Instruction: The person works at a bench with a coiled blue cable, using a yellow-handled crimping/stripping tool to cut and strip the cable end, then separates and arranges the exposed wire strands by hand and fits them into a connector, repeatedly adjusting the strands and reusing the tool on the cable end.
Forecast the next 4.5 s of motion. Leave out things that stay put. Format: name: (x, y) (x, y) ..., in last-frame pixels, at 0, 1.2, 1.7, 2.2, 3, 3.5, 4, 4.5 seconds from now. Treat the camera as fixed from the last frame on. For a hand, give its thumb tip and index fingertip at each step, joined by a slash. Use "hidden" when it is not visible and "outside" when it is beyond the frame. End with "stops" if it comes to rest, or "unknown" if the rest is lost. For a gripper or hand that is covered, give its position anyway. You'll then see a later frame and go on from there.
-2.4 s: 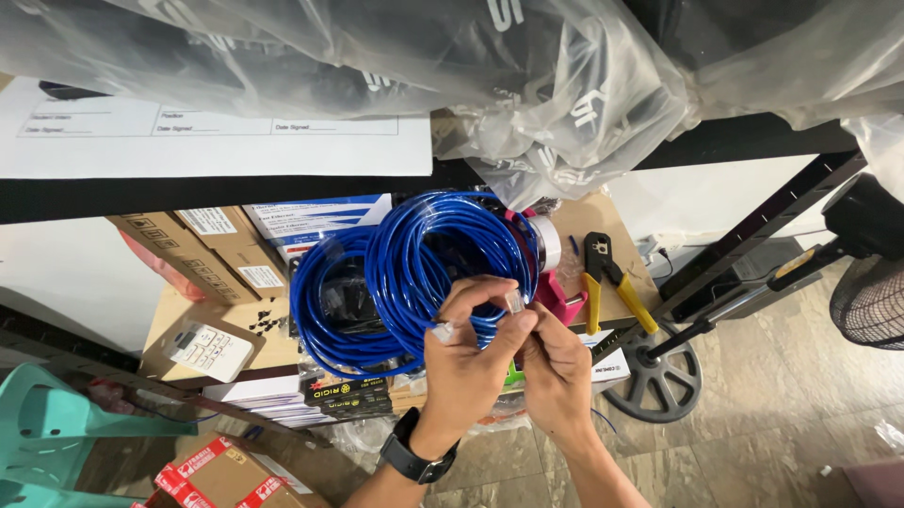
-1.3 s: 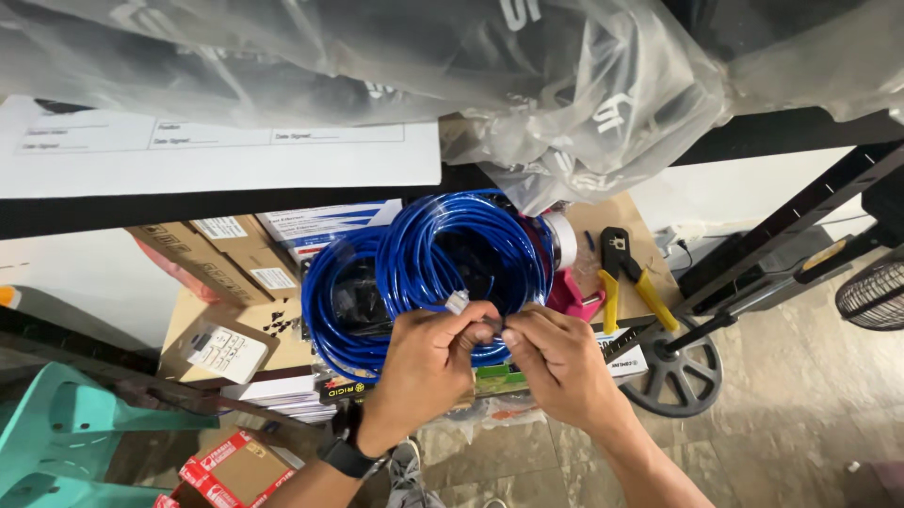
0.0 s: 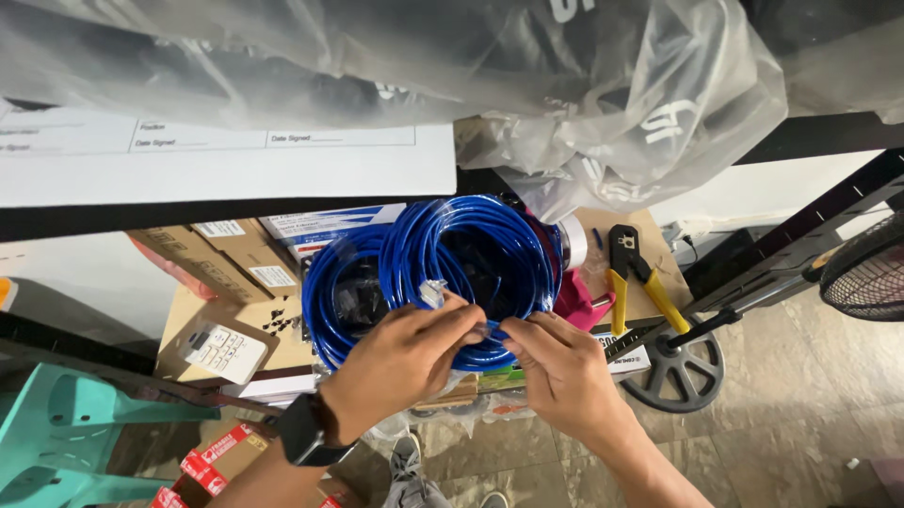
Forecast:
blue network cable: (497, 333) (492, 324) (514, 335) (516, 330) (606, 319) (620, 337) (639, 329) (640, 324)
clear plastic connector: (483, 330) hidden (499, 333) (500, 321) (642, 299) hidden hidden hidden
left hand: (457, 343)/(477, 313) (456, 329)/(480, 310) (492, 336)/(494, 315) (493, 321)/(504, 295) (643, 323)/(642, 323) (655, 338)/(655, 343) (649, 342)/(649, 334) (647, 334)/(651, 341)
right hand: (511, 340)/(506, 323) (504, 328)/(507, 331) (521, 339)/(518, 330) (512, 342)/(518, 323) (648, 319)/(648, 297) (740, 312)/(727, 301) (671, 338)/(668, 334) (667, 335)/(662, 330)

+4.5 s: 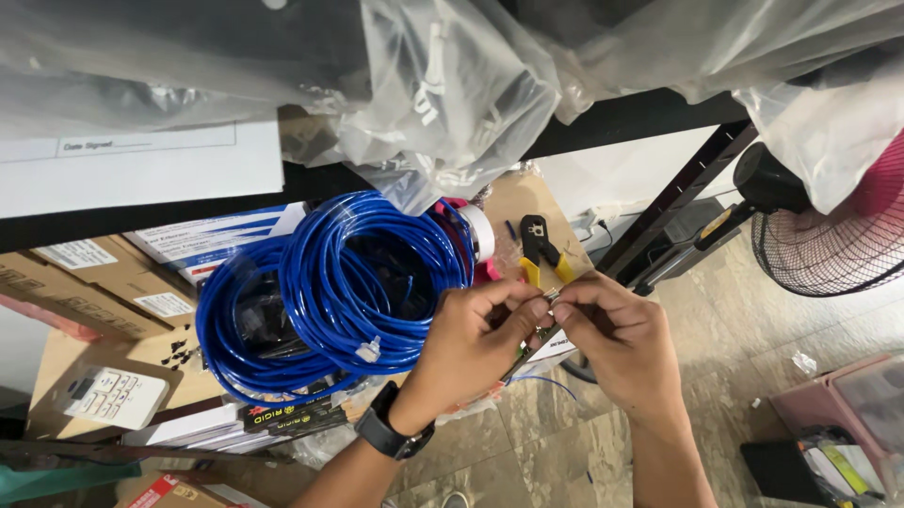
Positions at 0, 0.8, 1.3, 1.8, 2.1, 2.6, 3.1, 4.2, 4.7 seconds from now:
blue network cable: (537, 303) (534, 310) (526, 312) (524, 316) (521, 313) (520, 318) (503, 322) (502, 301) (505, 301)
left hand: (542, 312)/(547, 318) (538, 316)/(540, 323) (530, 311)/(540, 316) (529, 322)/(534, 325) (523, 312)/(527, 313) (535, 320)/(525, 322) (528, 317)/(507, 323) (515, 304)/(523, 299) (524, 306)/(512, 307)
right hand: (562, 310)/(557, 306) (566, 314)/(565, 307) (550, 316)/(558, 310) (559, 305)/(558, 307) (550, 317)/(546, 314) (536, 326)/(533, 303) (536, 289)/(531, 306) (522, 288)/(531, 280) (528, 276)/(513, 294)

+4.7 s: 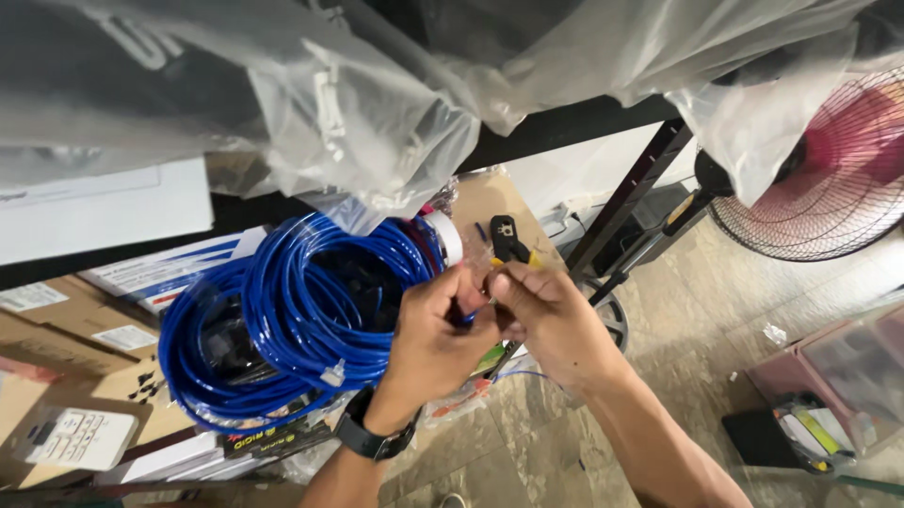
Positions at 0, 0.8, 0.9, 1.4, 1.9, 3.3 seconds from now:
blue network cable: (472, 306) (453, 307) (451, 312) (450, 301) (471, 308) (474, 314)
yellow-handled crimping tool: (510, 250) (510, 250) (510, 252) (504, 254) (525, 271) (509, 283)
left hand: (491, 310)/(478, 312) (477, 293)/(475, 304) (475, 297)/(474, 306) (473, 290)/(476, 296) (495, 306)/(495, 300) (497, 311)/(494, 308)
right hand: (492, 279)/(480, 298) (505, 259)/(541, 254) (498, 285)/(537, 266) (504, 273)/(531, 269) (545, 340)/(523, 297) (506, 325)/(518, 305)

